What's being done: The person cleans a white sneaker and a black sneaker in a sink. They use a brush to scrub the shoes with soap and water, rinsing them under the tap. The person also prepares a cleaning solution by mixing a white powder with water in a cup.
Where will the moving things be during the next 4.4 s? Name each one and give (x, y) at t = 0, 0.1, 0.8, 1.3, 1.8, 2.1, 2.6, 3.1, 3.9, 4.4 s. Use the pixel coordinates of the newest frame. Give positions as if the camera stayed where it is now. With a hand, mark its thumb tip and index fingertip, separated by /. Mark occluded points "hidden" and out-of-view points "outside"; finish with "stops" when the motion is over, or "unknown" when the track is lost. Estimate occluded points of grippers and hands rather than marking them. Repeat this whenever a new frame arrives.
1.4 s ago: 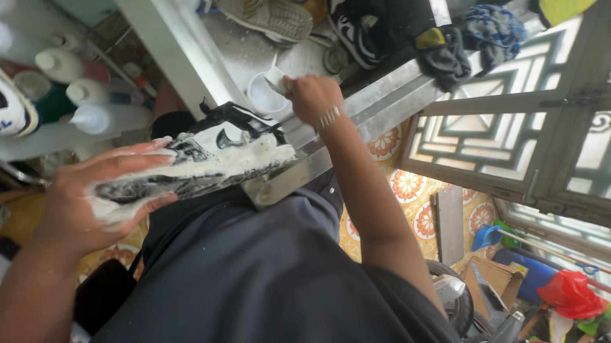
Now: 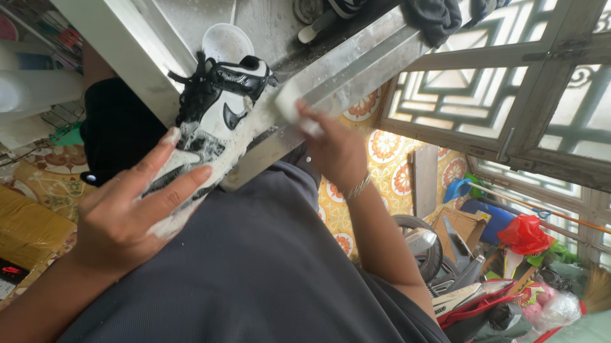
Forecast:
black and white sneaker: (210, 136) (210, 135) (216, 138) (216, 134) (217, 135) (215, 135) (217, 135) (239, 116) (245, 106) (245, 99)
white scrub brush: (297, 105) (268, 118) (300, 103) (274, 116) (264, 120) (258, 128) (277, 111) (282, 127) (276, 147) (263, 173)
left hand: (203, 197)/(206, 166) (202, 195)/(203, 165) (207, 197)/(219, 171) (207, 194)/(216, 165) (208, 196)/(219, 168) (212, 196)/(217, 166) (215, 196)/(219, 166) (226, 167)/(223, 138) (224, 146)/(236, 107) (226, 142)/(235, 104)
right hand: (295, 141)/(293, 118) (292, 146)/(289, 123) (303, 131)/(302, 109) (297, 138)/(295, 118) (294, 146)/(290, 124) (294, 147)/(289, 126) (293, 147)/(290, 124) (288, 155)/(289, 136) (284, 170)/(284, 147) (281, 183)/(282, 159)

